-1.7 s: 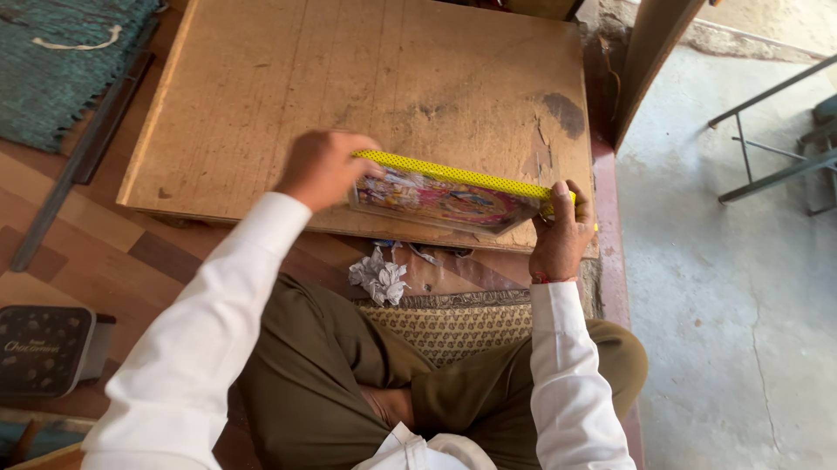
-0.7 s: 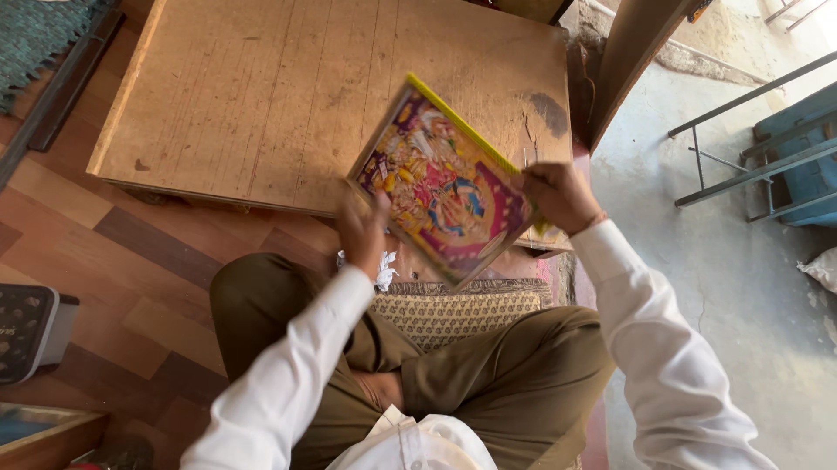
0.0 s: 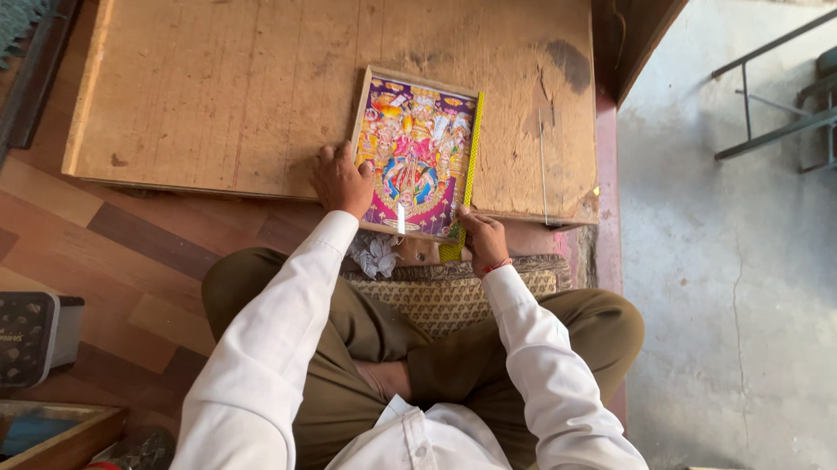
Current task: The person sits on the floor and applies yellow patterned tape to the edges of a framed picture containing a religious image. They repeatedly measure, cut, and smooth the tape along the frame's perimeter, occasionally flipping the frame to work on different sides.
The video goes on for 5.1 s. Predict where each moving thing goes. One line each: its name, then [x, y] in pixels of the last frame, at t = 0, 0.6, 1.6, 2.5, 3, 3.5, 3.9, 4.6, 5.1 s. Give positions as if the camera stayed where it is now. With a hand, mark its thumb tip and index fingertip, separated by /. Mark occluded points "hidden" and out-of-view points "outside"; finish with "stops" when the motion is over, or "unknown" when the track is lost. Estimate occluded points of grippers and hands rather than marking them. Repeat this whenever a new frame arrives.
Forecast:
framed religious picture: [416, 157] [411, 155] [411, 152] [413, 156] [411, 152] [408, 153] [438, 170] [454, 171] [483, 174]
roll of yellow dotted tape: [451, 251] [445, 254] [322, 228] [326, 230] [331, 239] [331, 237] [375, 266] [568, 156] [595, 172]
left hand: [372, 157]/[351, 134] [437, 280]/[436, 267] [345, 227]/[336, 212] [343, 219]/[335, 214] [347, 223]/[345, 221] [345, 218]/[345, 218] [380, 240]/[378, 234] [424, 155]/[369, 97] [503, 127]/[487, 134]
right hand: [463, 204]/[453, 207] [457, 220]/[449, 222] [461, 244]/[471, 225] [461, 238]/[466, 232] [446, 216]/[457, 220] [361, 217]/[368, 211] [405, 233]/[407, 224] [549, 165]/[534, 138] [550, 174]/[547, 146]

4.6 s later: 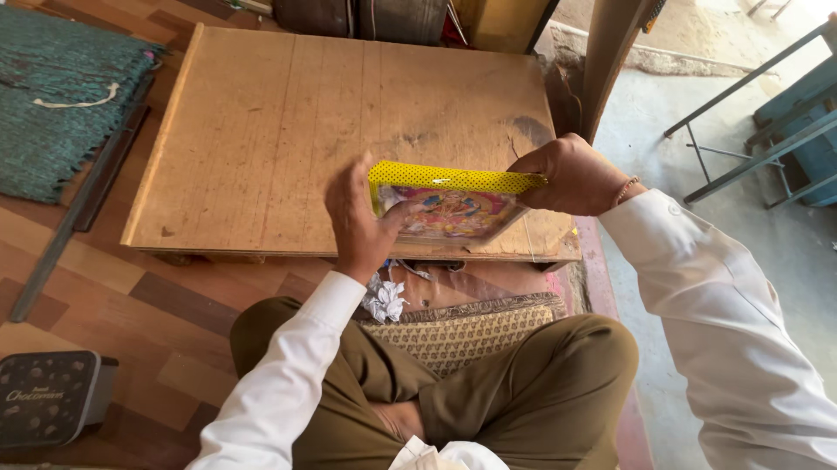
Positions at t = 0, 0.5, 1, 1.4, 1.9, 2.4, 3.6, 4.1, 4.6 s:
framed religious picture: [447, 209] [471, 211] [464, 208] [461, 204] [454, 199] [444, 193] [454, 188] [455, 187] [470, 202]
roll of yellow dotted tape: [536, 191] [560, 201] [561, 200] [567, 183] [564, 176] [562, 170] [556, 150] [559, 150] [570, 192]
clear glass strip: [538, 227] [538, 227] [538, 227] [538, 227] [538, 227] [538, 227] [538, 227] [547, 208] [498, 171]
left hand: [422, 197]/[378, 157] [482, 173]/[470, 179] [482, 177]/[465, 175] [483, 168]/[468, 165] [438, 161]/[419, 158] [402, 149]/[397, 150] [387, 145]/[390, 153] [390, 148]/[395, 155] [396, 196]/[400, 201]
right hand: [523, 199]/[508, 179] [525, 206]/[520, 186] [529, 169]/[529, 177] [505, 189]/[500, 168] [486, 178]/[485, 162] [453, 171]/[446, 154] [539, 229]/[562, 226] [560, 223]/[561, 223] [555, 235]/[555, 206]

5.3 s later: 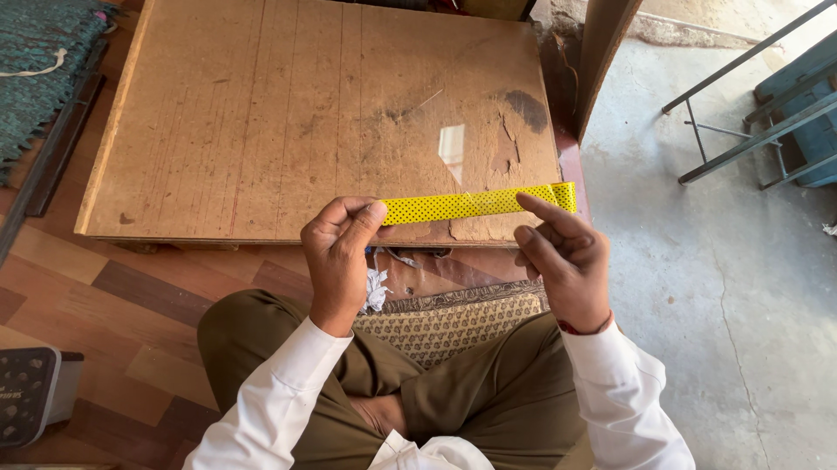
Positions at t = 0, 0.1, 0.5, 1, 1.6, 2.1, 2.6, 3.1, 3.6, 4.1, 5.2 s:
framed religious picture: [458, 206] [458, 207] [457, 209] [452, 226] [433, 188] [436, 178] [446, 173] [429, 179] [428, 177] [423, 179] [439, 176]
roll of yellow dotted tape: [564, 198] [564, 198] [563, 201] [562, 214] [557, 158] [555, 141] [551, 126] [544, 146] [539, 163] [535, 166] [545, 157]
clear glass strip: [460, 163] [487, 176] [473, 154] [471, 163] [523, 199] [526, 203] [530, 208] [536, 215] [536, 215] hidden hidden
left hand: [375, 205]/[383, 209] [376, 207]/[383, 210] [378, 209]/[383, 211] [380, 224]/[385, 223] [368, 141]/[372, 155] [395, 158]/[386, 142] [428, 130]/[437, 114] [395, 154]/[392, 133] [501, 164]/[502, 137] [534, 157]/[530, 146] [437, 145]/[451, 127]
right hand: [520, 232]/[521, 198] [512, 223]/[513, 189] [489, 240]/[491, 217] [480, 229]/[484, 207] [521, 210]/[548, 203] [467, 156]/[464, 136] [459, 137]/[464, 115] [481, 153]/[489, 138] [552, 134]/[539, 125] [549, 144]/[543, 137] [411, 223]/[431, 210]

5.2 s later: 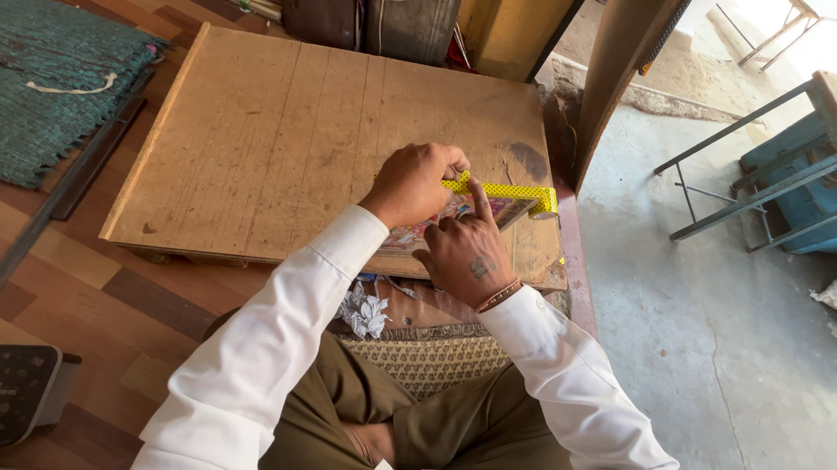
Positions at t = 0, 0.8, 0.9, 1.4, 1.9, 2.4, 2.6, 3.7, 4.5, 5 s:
framed religious picture: [447, 213] [450, 214] [449, 213] [446, 216] [446, 222] [441, 222] [451, 224] [442, 240] [400, 238] [404, 240]
roll of yellow dotted tape: [544, 204] [544, 203] [544, 204] [545, 206] [547, 206] [550, 207] [552, 207] [533, 303] [452, 315] [320, 303]
left hand: [448, 185]/[461, 170] [442, 189]/[464, 171] [443, 189]/[465, 171] [452, 182]/[467, 175] [468, 181]/[455, 185] [449, 148]/[453, 146] [456, 198]/[458, 183] [382, 278]/[376, 276] [441, 348]/[448, 331] [343, 310]/[332, 303]
right hand: [418, 253]/[438, 243] [412, 272]/[433, 246] [413, 272]/[434, 245] [410, 247]/[425, 234] [461, 208]/[482, 178] [464, 212]/[467, 188] [467, 208]/[467, 188] [533, 263]/[524, 266] [466, 283]/[455, 285] [470, 279]/[461, 282]

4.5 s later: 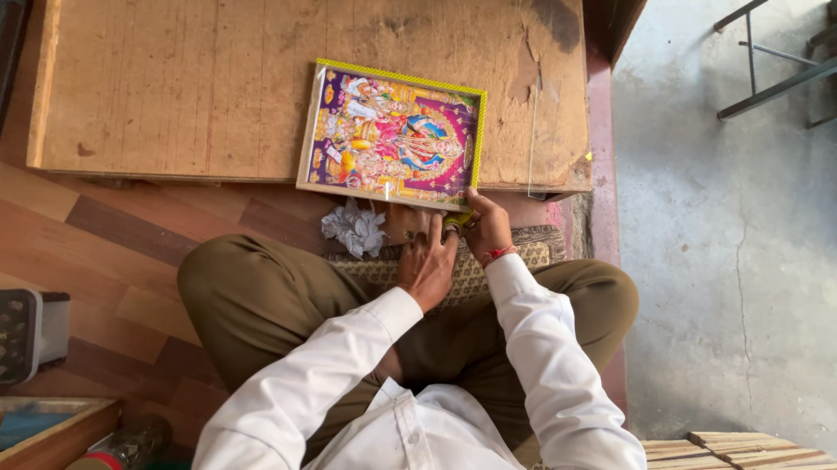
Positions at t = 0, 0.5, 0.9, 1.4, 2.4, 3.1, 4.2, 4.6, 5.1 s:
framed religious picture: [392, 136] [398, 136] [396, 135] [398, 135] [399, 136] [399, 136] [372, 122] [370, 122] [386, 125]
roll of yellow dotted tape: [456, 223] [308, 218] [282, 195] [287, 198] [290, 197] [299, 213] [480, 144] [497, 141] [517, 138]
left hand: [445, 258]/[452, 240] [335, 223]/[321, 216] [309, 194]/[287, 185] [308, 189]/[299, 180] [310, 189]/[303, 189] [318, 194]/[318, 193] [316, 114]/[262, 67] [379, 115]/[367, 81] [419, 87]/[404, 99]
right hand: [473, 186]/[459, 189] [476, 180]/[466, 183] [490, 189]/[483, 189] [473, 206]/[478, 197] [478, 202]/[484, 197] [325, 177]/[341, 179] [467, 146]/[461, 123] [449, 125]/[444, 114] [482, 106]/[487, 111]

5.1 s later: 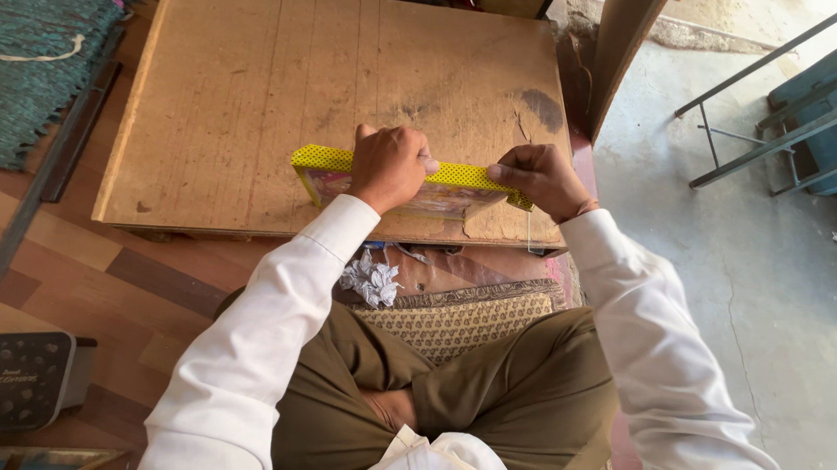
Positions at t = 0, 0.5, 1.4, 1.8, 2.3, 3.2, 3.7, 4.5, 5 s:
framed religious picture: [408, 189] [410, 186] [401, 181] [400, 177] [400, 177] [399, 182] [407, 181] [404, 215] [414, 187]
roll of yellow dotted tape: [521, 200] [521, 192] [521, 178] [518, 178] [522, 174] [517, 178] [514, 180] [470, 292] [454, 272]
left hand: [436, 159]/[424, 168] [439, 153]/[423, 160] [328, 126]/[314, 133] [331, 129]/[322, 133] [332, 129]/[329, 119] [504, 177]/[509, 167] [338, 153]/[326, 139] [373, 243]/[349, 228] [447, 304]/[450, 288]
right hand: [490, 174]/[493, 178] [490, 162]/[489, 152] [450, 176]/[448, 152] [381, 166]/[381, 146] [378, 170]/[385, 148] [529, 165]/[523, 158] [519, 154]/[523, 140] [474, 251]/[464, 253] [463, 239]/[454, 241]

